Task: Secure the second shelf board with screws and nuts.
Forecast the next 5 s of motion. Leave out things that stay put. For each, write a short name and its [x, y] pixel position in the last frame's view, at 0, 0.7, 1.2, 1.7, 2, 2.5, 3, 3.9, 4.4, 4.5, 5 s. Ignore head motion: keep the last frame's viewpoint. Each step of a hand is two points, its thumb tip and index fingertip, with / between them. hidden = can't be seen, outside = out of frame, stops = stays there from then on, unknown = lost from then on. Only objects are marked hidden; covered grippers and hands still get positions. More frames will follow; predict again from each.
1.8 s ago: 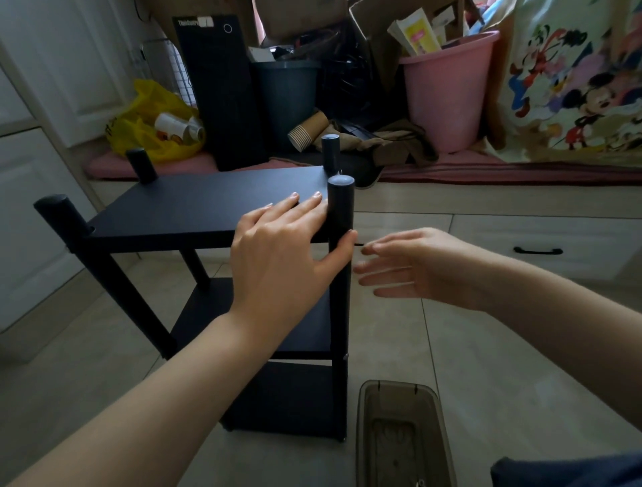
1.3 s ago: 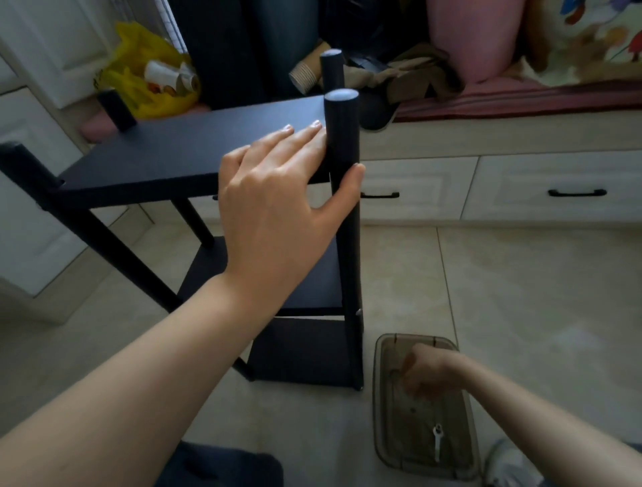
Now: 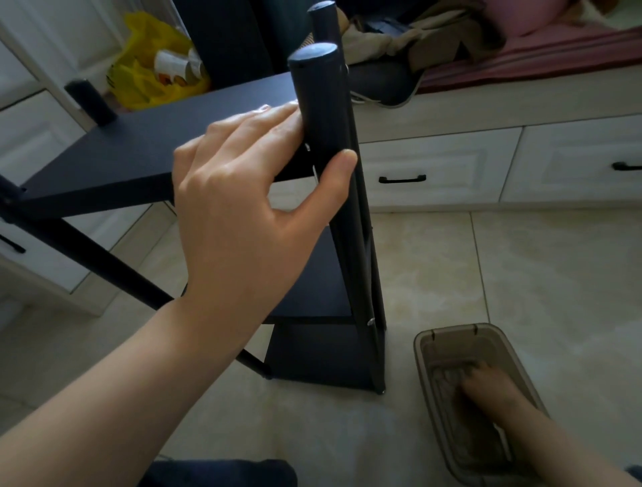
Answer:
black three-tier shelf rack: [286, 276] [297, 274] [308, 265] [301, 265] [282, 281] [232, 292] [196, 272] [87, 294] [208, 309] [217, 310] [213, 315]
left hand: [337, 143]/[311, 113] [336, 142]/[314, 118] [330, 133]/[313, 111] [329, 137]/[309, 115] [332, 136]/[306, 110] [342, 140]/[311, 102] [247, 101]/[232, 73] outside [100, 340]/[122, 331] [107, 356]/[135, 344] [152, 390]/[149, 369]
right hand: [471, 385]/[471, 380] [476, 369]/[469, 355] [469, 371]/[458, 354] [466, 367]/[458, 358] [461, 363]/[456, 367] [373, 194]/[364, 215] [297, 172]/[291, 191] [51, 170]/[67, 191] [170, 278]/[178, 292] [179, 288]/[187, 301] [179, 322]/[194, 328]

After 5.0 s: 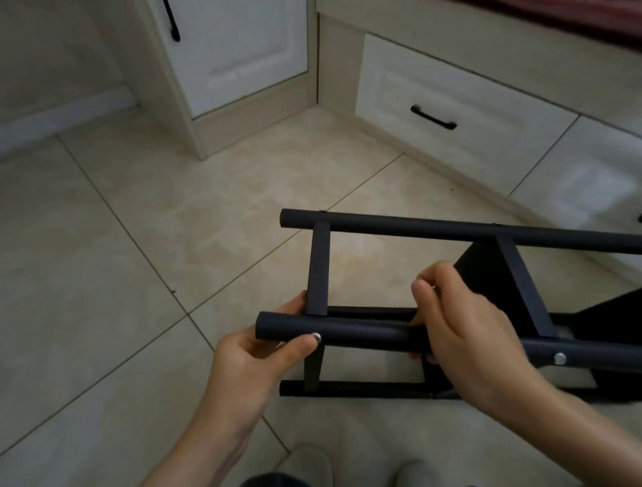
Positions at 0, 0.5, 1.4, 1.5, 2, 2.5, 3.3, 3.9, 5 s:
black three-tier shelf rack: [481, 311] [468, 301] [463, 304] [462, 305] [465, 312] [470, 309] [471, 316] [478, 313] [479, 311]
left hand: [320, 349]/[310, 303] [318, 346]/[294, 339] [333, 363]/[286, 333] [332, 362]/[285, 335] [328, 367]/[292, 352] [342, 372]/[290, 358] [337, 381]/[332, 306] [338, 377]/[333, 304] [339, 372]/[330, 304]
right hand: [421, 286]/[410, 297] [341, 193]/[343, 210] [305, 201]/[308, 221] [303, 202]/[307, 224] [301, 213]/[306, 232] [301, 216]/[308, 232] [304, 217]/[311, 230] [356, 298]/[358, 297] [323, 340]/[322, 349]

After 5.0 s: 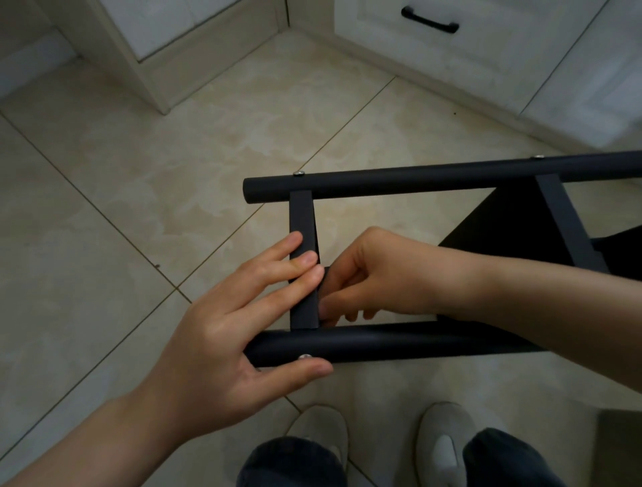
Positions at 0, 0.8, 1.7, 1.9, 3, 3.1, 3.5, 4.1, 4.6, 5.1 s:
black three-tier shelf rack: [507, 251] [506, 253] [501, 251] [501, 251] [500, 250] [499, 251] [500, 251] [499, 250] [500, 248] [494, 245]
right hand: [312, 306]/[312, 316] [312, 314]/[310, 325] [310, 317]/[304, 329] [309, 317]/[302, 334] [308, 315]/[306, 332] [306, 314]/[305, 333] [307, 318]/[306, 334] [303, 320]/[306, 335] [305, 321]/[307, 335] [308, 317]/[312, 330]

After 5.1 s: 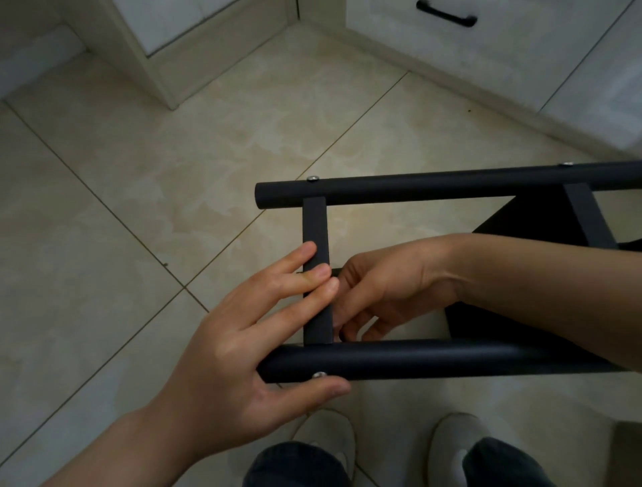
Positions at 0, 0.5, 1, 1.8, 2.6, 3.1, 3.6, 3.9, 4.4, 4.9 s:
black three-tier shelf rack: [524, 263] [522, 260] [523, 261] [522, 260] [525, 262] [523, 260] [522, 259] [524, 259] [529, 263] [563, 289]
left hand: [349, 363]/[327, 277] [348, 365]/[327, 278] [351, 361]/[332, 277] [349, 368]/[336, 284] [352, 364]/[337, 283] [354, 364]/[336, 282] [352, 365]/[335, 284] [352, 362]/[335, 282] [354, 364]/[331, 276] [349, 332]/[316, 269]
right hand: [321, 328]/[326, 343] [322, 329]/[327, 344] [319, 328]/[320, 345] [331, 333]/[331, 342] [320, 332]/[321, 347] [328, 332]/[324, 344] [326, 333]/[325, 345] [325, 332]/[329, 346] [368, 324]/[342, 337] [464, 350]/[420, 304]

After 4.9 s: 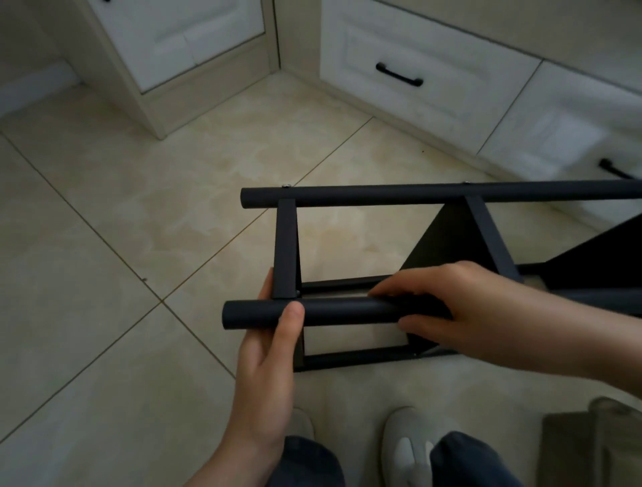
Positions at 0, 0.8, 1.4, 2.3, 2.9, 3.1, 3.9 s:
black three-tier shelf rack: [451, 276] [493, 253] [520, 143] hidden outside outside hidden
left hand: [300, 309]/[281, 270] [316, 189]/[268, 155] outside unknown
right hand: [389, 326]/[359, 293] [444, 240]/[410, 209] [558, 37]/outside outside outside outside outside

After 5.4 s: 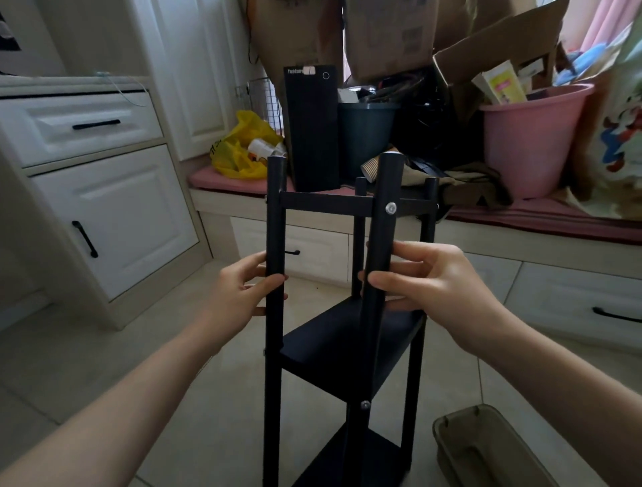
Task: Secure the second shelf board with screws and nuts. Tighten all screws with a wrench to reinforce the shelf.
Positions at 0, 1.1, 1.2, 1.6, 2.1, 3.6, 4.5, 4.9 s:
black three-tier shelf rack: [346, 341] [365, 326] [364, 324] [369, 321] [379, 329] [382, 332] [377, 330] [373, 330]
left hand: [279, 273]/[282, 248] [384, 309]/[381, 291] [382, 305]/[381, 286] [389, 301]/[387, 275] [399, 307]/[396, 283] [398, 306]/[395, 281] [393, 304]/[390, 278] [387, 303]/[384, 279]
right hand: [371, 280]/[364, 251] [373, 243]/[369, 233] [385, 238]/[374, 241] [448, 350]/[444, 359] [460, 485]/[475, 483] outside outside outside

